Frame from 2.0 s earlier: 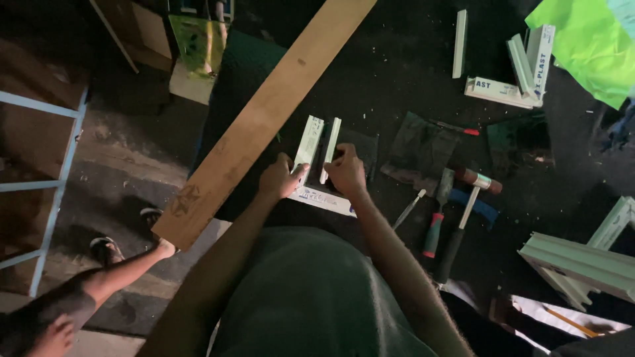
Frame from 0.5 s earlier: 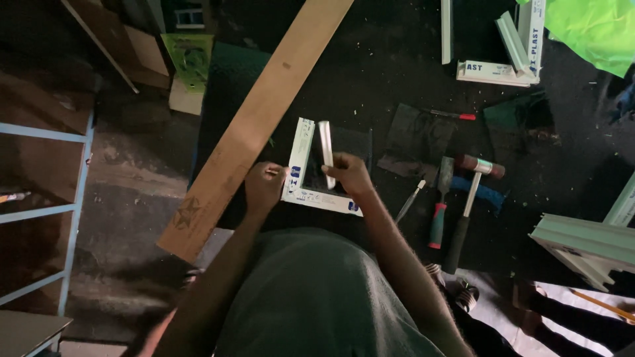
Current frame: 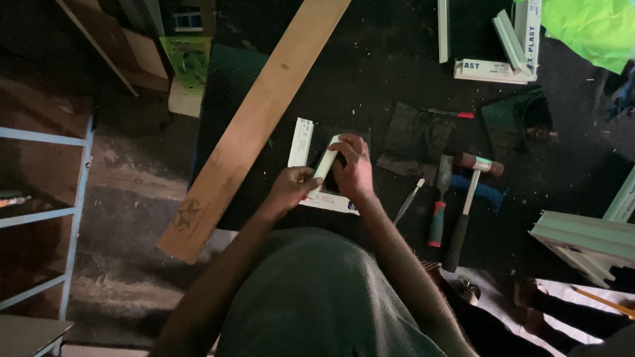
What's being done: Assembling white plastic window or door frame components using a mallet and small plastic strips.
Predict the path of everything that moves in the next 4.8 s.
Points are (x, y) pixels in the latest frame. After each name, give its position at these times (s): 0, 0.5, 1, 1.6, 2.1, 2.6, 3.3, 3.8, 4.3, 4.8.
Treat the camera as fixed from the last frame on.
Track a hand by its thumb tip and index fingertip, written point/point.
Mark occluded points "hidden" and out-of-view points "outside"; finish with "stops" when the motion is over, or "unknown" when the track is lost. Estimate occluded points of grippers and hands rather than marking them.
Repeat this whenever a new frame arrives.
white L-shaped plastic frame corner with glass: (299, 162) (299, 162) (318, 202) (317, 201) (317, 200) (315, 199) (324, 203) (318, 203) stops
short white plastic strip: (326, 162) (346, 182) (340, 195) (340, 193) (339, 193) (339, 192) (342, 192) (351, 178) (350, 174) (335, 194)
left hand: (321, 180)/(319, 183) (330, 181)/(325, 174) (316, 192)/(317, 188) (314, 193)/(316, 186) (313, 188)/(317, 186) (314, 188)/(316, 183) (318, 195)/(320, 181) (344, 185)/(347, 168) (349, 164)/(340, 169) (320, 191)/(320, 182)
right hand: (335, 162)/(333, 153) (354, 190)/(358, 183) (352, 204)/(354, 194) (358, 200)/(362, 190) (363, 202)/(364, 194) (373, 199)/(369, 190) (370, 194)/(369, 188) (366, 181)/(368, 174) (363, 192)/(363, 179) (354, 197)/(353, 193)

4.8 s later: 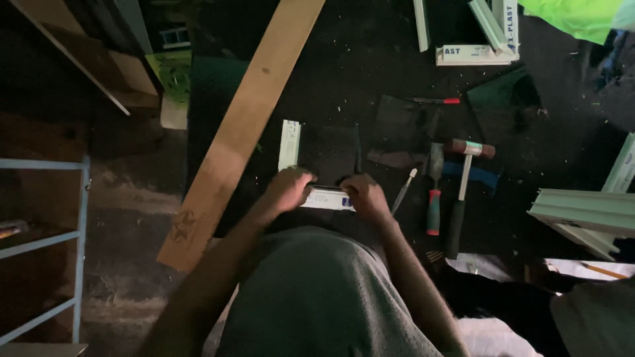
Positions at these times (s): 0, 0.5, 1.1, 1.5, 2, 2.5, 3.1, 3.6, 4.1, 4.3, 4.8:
white L-shaped plastic frame corner with glass: (311, 199) (307, 198) (311, 199) (311, 199) (311, 199) (311, 199) (291, 193) stops
short white plastic strip: (327, 188) (333, 189) (335, 183) (335, 185) (335, 173) (320, 159) (305, 157) stops
left hand: (312, 187)/(312, 178) (305, 188)/(304, 186) (308, 186)/(307, 183) (308, 190)/(309, 183) (324, 196)/(316, 189) (326, 189)/(308, 184) (287, 159)/(280, 149) (290, 162)/(284, 153) (296, 162)/(287, 154) (297, 163)/(286, 155) (302, 164)/(286, 158)
right hand: (347, 190)/(345, 186) (361, 198)/(363, 187) (361, 190)/(366, 181) (361, 191)/(362, 186) (359, 165)/(364, 150) (321, 175)/(323, 162) (301, 162)/(309, 155) (296, 168)/(306, 157) (298, 170)/(309, 156) (297, 166)/(307, 161) (299, 173)/(312, 156)

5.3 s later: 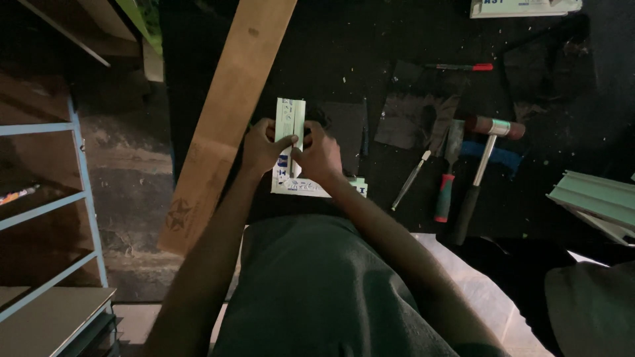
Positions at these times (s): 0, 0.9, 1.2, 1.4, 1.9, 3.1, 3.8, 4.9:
white L-shaped plastic frame corner with glass: (286, 179) (277, 178) (283, 180) (282, 178) (280, 177) (281, 177) (280, 179) (300, 176)
left hand: (297, 139)/(281, 130) (292, 139)/(273, 123) (299, 139)/(272, 119) (298, 138)/(275, 118) (297, 139)/(273, 118) (297, 139)/(272, 117) (297, 141)/(274, 120) (305, 139)/(277, 124)
right hand: (293, 150)/(307, 124) (301, 153)/(299, 136) (350, 131)/(368, 118) (345, 142)/(366, 133) (346, 143)/(359, 134) (350, 139)/(361, 130) (349, 143)/(360, 134) (351, 150)/(367, 136)

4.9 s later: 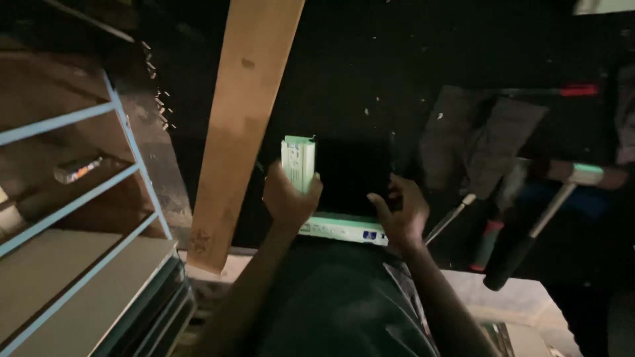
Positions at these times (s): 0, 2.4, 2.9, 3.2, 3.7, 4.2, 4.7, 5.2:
white L-shaped plastic frame corner with glass: (311, 224) hidden (242, 93) (228, 82) (236, 106) (265, 139) (238, 99) (263, 127)
short white plastic strip: (309, 172) hidden hidden hidden (255, 102) (238, 71) (253, 92) (256, 95)

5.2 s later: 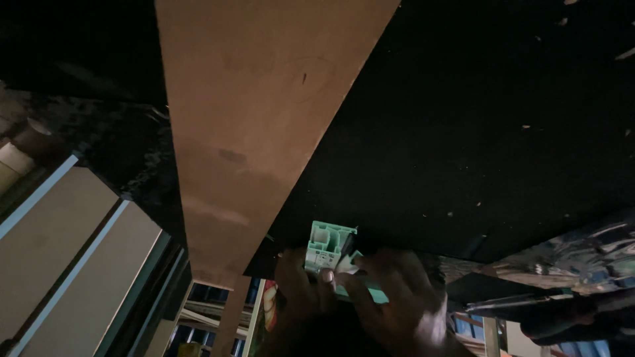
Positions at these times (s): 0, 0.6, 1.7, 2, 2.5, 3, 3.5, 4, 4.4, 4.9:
white L-shaped plastic frame corner with glass: (324, 251) (330, 249) (344, 264) (337, 263) (333, 289) (327, 291) (332, 284) (345, 287) (353, 308) (354, 305)
short white plastic strip: (346, 265) (367, 267) (366, 259) (359, 256) (353, 246) (352, 251) (357, 250) (337, 266) (341, 282) (340, 285)
left hand: (324, 270)/(311, 252) (331, 263)/(318, 248) (361, 273)/(340, 235) (358, 266)/(335, 231) (356, 265)/(329, 229) (358, 270)/(328, 225) (356, 266)/(333, 222) (349, 268)/(299, 235) (329, 278)/(329, 267) (334, 295)/(350, 284)
right hand: (349, 284)/(349, 273) (365, 279)/(369, 274) (374, 263)/(381, 254) (367, 269)/(375, 260) (382, 268)/(386, 266) (403, 297)/(450, 285) (367, 291)/(402, 272) (337, 302)/(359, 284) (353, 300)/(358, 293) (359, 299)/(365, 285)

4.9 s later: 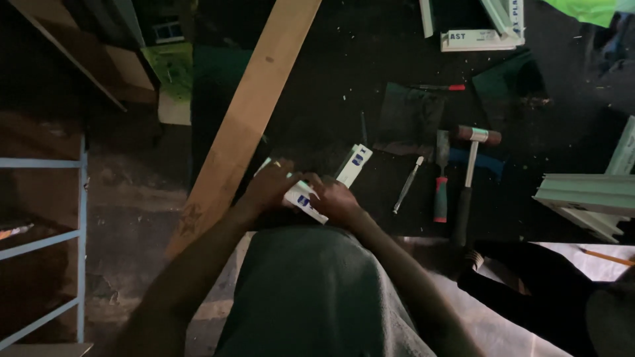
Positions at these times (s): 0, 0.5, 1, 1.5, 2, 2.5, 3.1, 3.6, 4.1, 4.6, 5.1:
white L-shaped plastic frame corner with glass: (314, 208) (326, 202) (330, 205) (329, 208) (331, 209) (330, 210) (330, 213) (339, 196) stops
short white plastic strip: (296, 181) (307, 186) (310, 189) (310, 192) (313, 194) (312, 195) (311, 198) (308, 186) (311, 188) (310, 190) (305, 189)
red-headed mallet with black grip: (468, 178) (473, 170) (474, 171) (382, 188) (387, 177) (383, 190) (383, 203) (384, 189) (374, 168) (363, 189) (356, 175)
left hand: (296, 206)/(302, 175) (312, 214)/(303, 179) (312, 218)/(306, 179) (312, 218)/(306, 183) (316, 216)/(307, 183) (314, 217)/(307, 188) (315, 216)/(306, 191) (309, 209)/(289, 178) (312, 209)/(293, 184) (313, 209)/(296, 181) (301, 213)/(281, 179)
right hand: (314, 195)/(312, 172) (454, 174)/(480, 172) (455, 191)/(462, 185) (381, 213)/(380, 193) (388, 203)/(389, 184) (390, 211)/(391, 192) (386, 232)/(382, 214) (382, 216)/(385, 189) (372, 191)/(373, 164) (371, 201)/(371, 190) (361, 197)/(359, 175)

